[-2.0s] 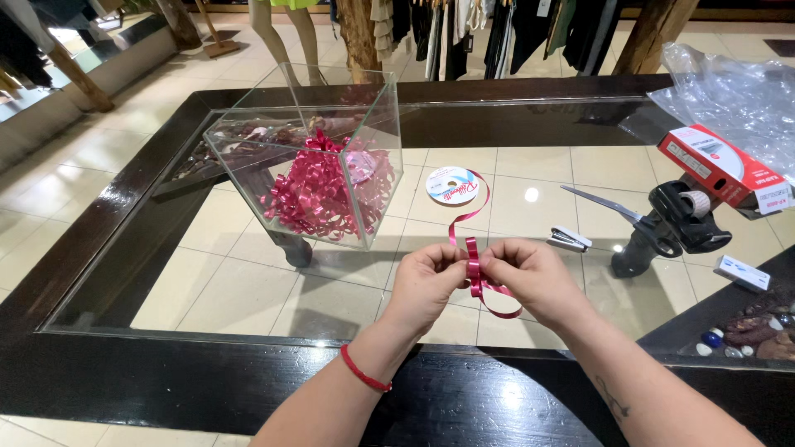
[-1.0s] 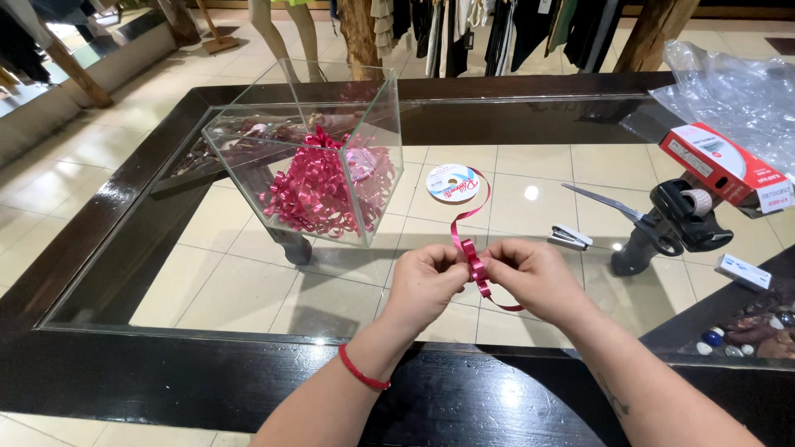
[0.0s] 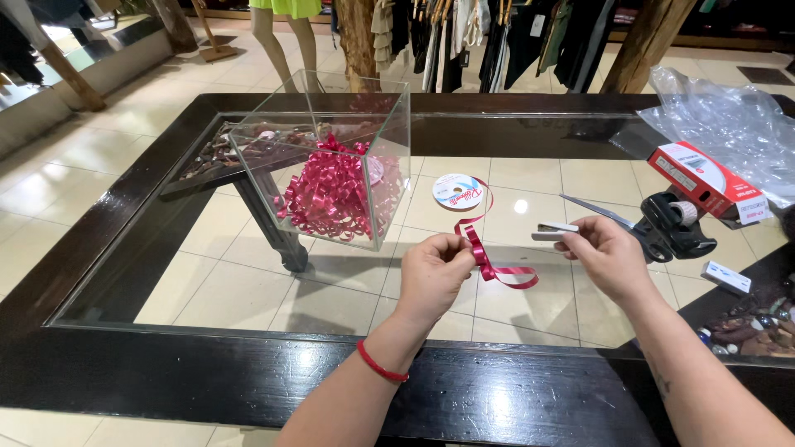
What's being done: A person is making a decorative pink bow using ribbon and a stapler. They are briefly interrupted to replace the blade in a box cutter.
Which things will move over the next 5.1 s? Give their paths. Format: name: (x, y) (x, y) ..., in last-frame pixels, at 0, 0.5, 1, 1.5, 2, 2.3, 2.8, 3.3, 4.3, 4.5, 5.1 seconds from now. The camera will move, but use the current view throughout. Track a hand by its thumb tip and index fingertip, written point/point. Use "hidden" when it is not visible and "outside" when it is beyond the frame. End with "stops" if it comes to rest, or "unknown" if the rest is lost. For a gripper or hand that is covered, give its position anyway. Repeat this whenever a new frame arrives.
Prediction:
pink satin ribbon: (479, 255) (480, 255) (480, 256) (480, 255) (476, 253) (477, 252) (479, 258) (484, 258) (472, 256) (474, 253) (459, 250)
small white stapler: (556, 232) (531, 210) (506, 225) (504, 234) (499, 242) (501, 239) (499, 243) (502, 244) (493, 243) (498, 245) (572, 247)
left hand: (477, 253)/(477, 255) (472, 254)/(476, 251) (471, 254)/(477, 250) (473, 252)/(477, 250) (471, 250)/(474, 248) (468, 252)/(475, 250) (470, 256)/(475, 255) (475, 258)/(479, 259) (481, 247)/(474, 230) (482, 248)/(474, 233) (461, 235)/(465, 234)
right hand: (566, 235)/(565, 231) (554, 208)/(544, 217) (526, 218)/(502, 225) (508, 233)/(498, 224) (498, 246)/(494, 228) (497, 248)/(497, 223) (492, 256)/(491, 230) (490, 254)/(488, 232) (482, 257)/(491, 231) (486, 260)/(497, 231) (566, 258)/(573, 238)

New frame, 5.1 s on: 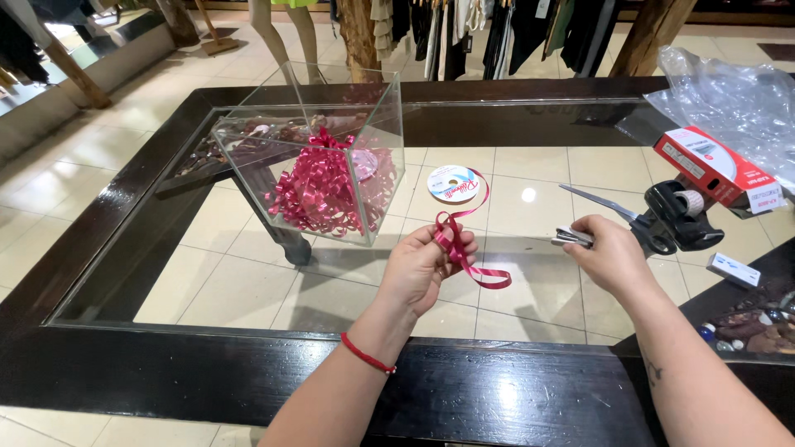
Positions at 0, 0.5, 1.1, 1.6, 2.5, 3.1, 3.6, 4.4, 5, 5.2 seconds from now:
pink satin ribbon: (453, 242) (460, 242) (460, 243) (454, 222) stops
small white stapler: (573, 237) (573, 236) (579, 238) (550, 232) (517, 265) (502, 266) (502, 271) (500, 269) (510, 264) (513, 255)
left hand: (454, 227)/(459, 226) (455, 231)/(463, 226) (461, 240)/(468, 235) (422, 246)/(420, 191) (518, 281)/(515, 254) (465, 252)/(506, 261) (467, 256)/(507, 265) (465, 252)/(505, 261) stops
right hand: (567, 248)/(574, 228) (581, 235)/(591, 202) (577, 250)/(582, 231) (546, 248)/(553, 224) (517, 270)/(515, 249) (511, 271)/(502, 251) (509, 277)/(499, 260) (504, 275)/(495, 257) (506, 271)/(501, 250) (508, 261)/(505, 241)

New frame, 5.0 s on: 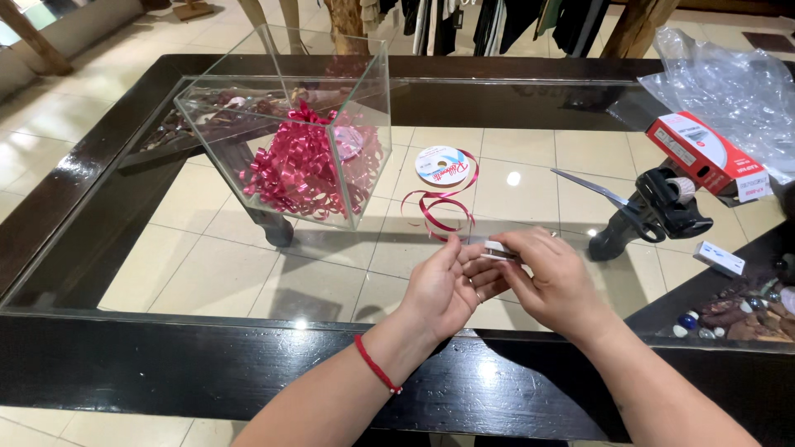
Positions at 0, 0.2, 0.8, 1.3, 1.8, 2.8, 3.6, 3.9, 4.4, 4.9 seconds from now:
small white stapler: (499, 251) (502, 242) (498, 243) (498, 246) (497, 241) (522, 239) (513, 239) (511, 238) stops
left hand: (452, 236)/(490, 247) (453, 234)/(494, 247) (480, 237)/(483, 224) (491, 253)/(492, 239) (488, 250)/(489, 237) (487, 249)/(486, 239) (471, 245)/(471, 222) stops
right hand: (495, 259)/(490, 237) (496, 248)/(495, 227) (498, 250)/(495, 226) (500, 256)/(496, 228) (508, 241)/(504, 228) (553, 247)/(542, 227) (538, 248)/(536, 224) (535, 244)/(534, 219) (531, 245)/(529, 222) (512, 255)/(523, 220)

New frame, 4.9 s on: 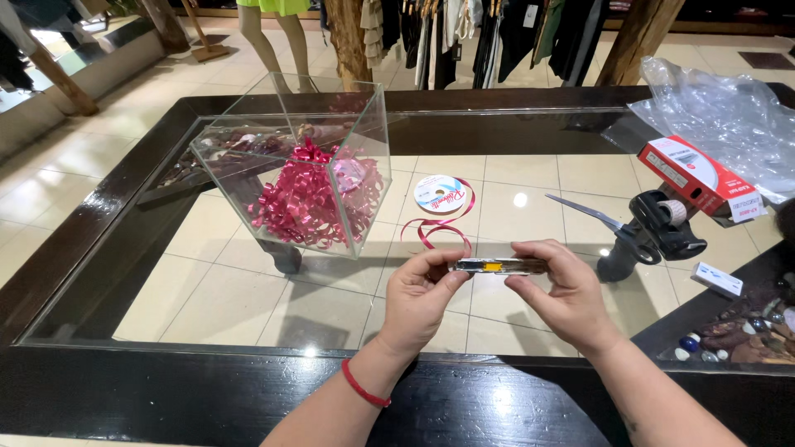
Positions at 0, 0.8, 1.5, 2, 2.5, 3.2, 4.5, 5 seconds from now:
small white stapler: (498, 266) (502, 306) (483, 299) stops
small white and blue staple box: (718, 279) (718, 279) (719, 280) (510, 283) (477, 273) (478, 272) (466, 268) (464, 266)
left hand: (470, 270)/(461, 247) (456, 281)/(446, 261) (464, 266)/(454, 233) (509, 309)/(496, 254) (479, 283)/(482, 260) (482, 285)/(482, 261) (472, 280)/(471, 249) (473, 279)/(469, 249)
right hand: (506, 280)/(515, 246) (512, 309)/(506, 282) (715, 295)/(726, 281) (525, 295)/(517, 270) (496, 277)/(498, 271) (488, 277)/(493, 270) (492, 282)/(491, 271) (488, 285)/(489, 283)

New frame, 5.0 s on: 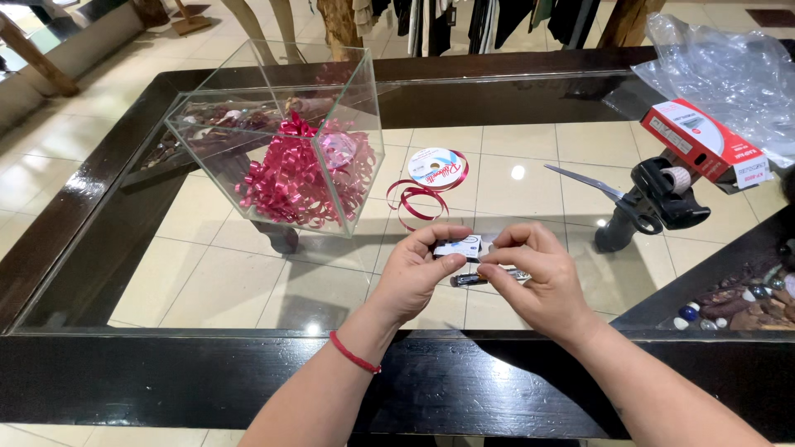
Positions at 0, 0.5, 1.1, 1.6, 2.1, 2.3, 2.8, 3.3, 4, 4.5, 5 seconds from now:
small white and blue staple box: (458, 247) (458, 246) (459, 244) (451, 238) (456, 235) (455, 236) (455, 256) (443, 243) (439, 230) (431, 219) (432, 215)
left hand: (468, 258)/(464, 228) (469, 257)/(463, 226) (469, 257)/(460, 224) (466, 247)/(442, 213) (468, 246)/(452, 216) (464, 244)/(448, 215) (469, 275)/(459, 242) (463, 250)/(454, 227) (452, 240)/(437, 215) (448, 231)/(427, 213) (441, 229)/(425, 212)
right hand: (484, 265)/(484, 263) (481, 259)/(482, 242) (479, 258)/(483, 234) (470, 261)/(466, 236) (475, 260)/(467, 243) (477, 259)/(473, 244) (490, 247)/(489, 229) (465, 242)/(459, 222) (452, 210)/(445, 203) (443, 198)/(436, 192) (440, 188)/(429, 181)

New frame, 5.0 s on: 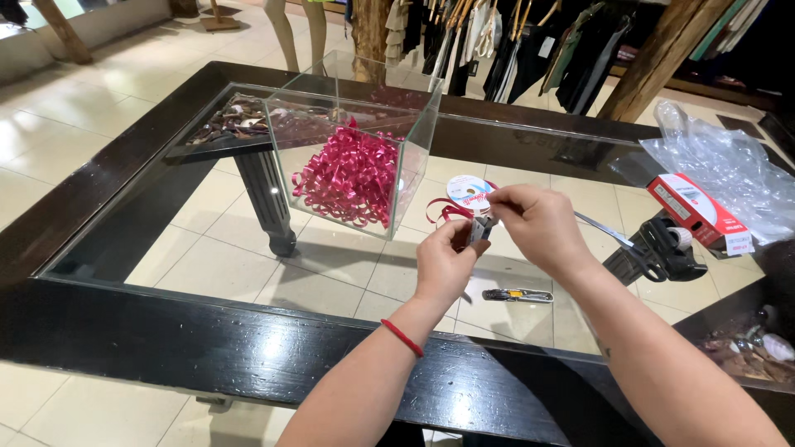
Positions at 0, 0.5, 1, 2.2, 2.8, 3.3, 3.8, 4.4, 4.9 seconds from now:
small white and blue staple box: (479, 228) (463, 229) (446, 241) (449, 241) (502, 215) (589, 203) (589, 210) (706, 250) (706, 250)
left hand: (486, 242)/(472, 225) (470, 242)/(454, 218) (454, 252)/(437, 231) (457, 248)/(445, 227) (412, 272)/(389, 241) (366, 285)/(350, 261) (358, 287)/(346, 265) (454, 270)/(456, 268) (485, 307)/(483, 278)
right hand: (498, 205)/(489, 197) (513, 300)/(505, 293) (473, 295)/(469, 294) (464, 243)/(457, 221) (506, 218)/(513, 190) (598, 204)/(607, 189) (586, 221)/(604, 198) (518, 314)/(513, 310) (516, 304)/(513, 285)

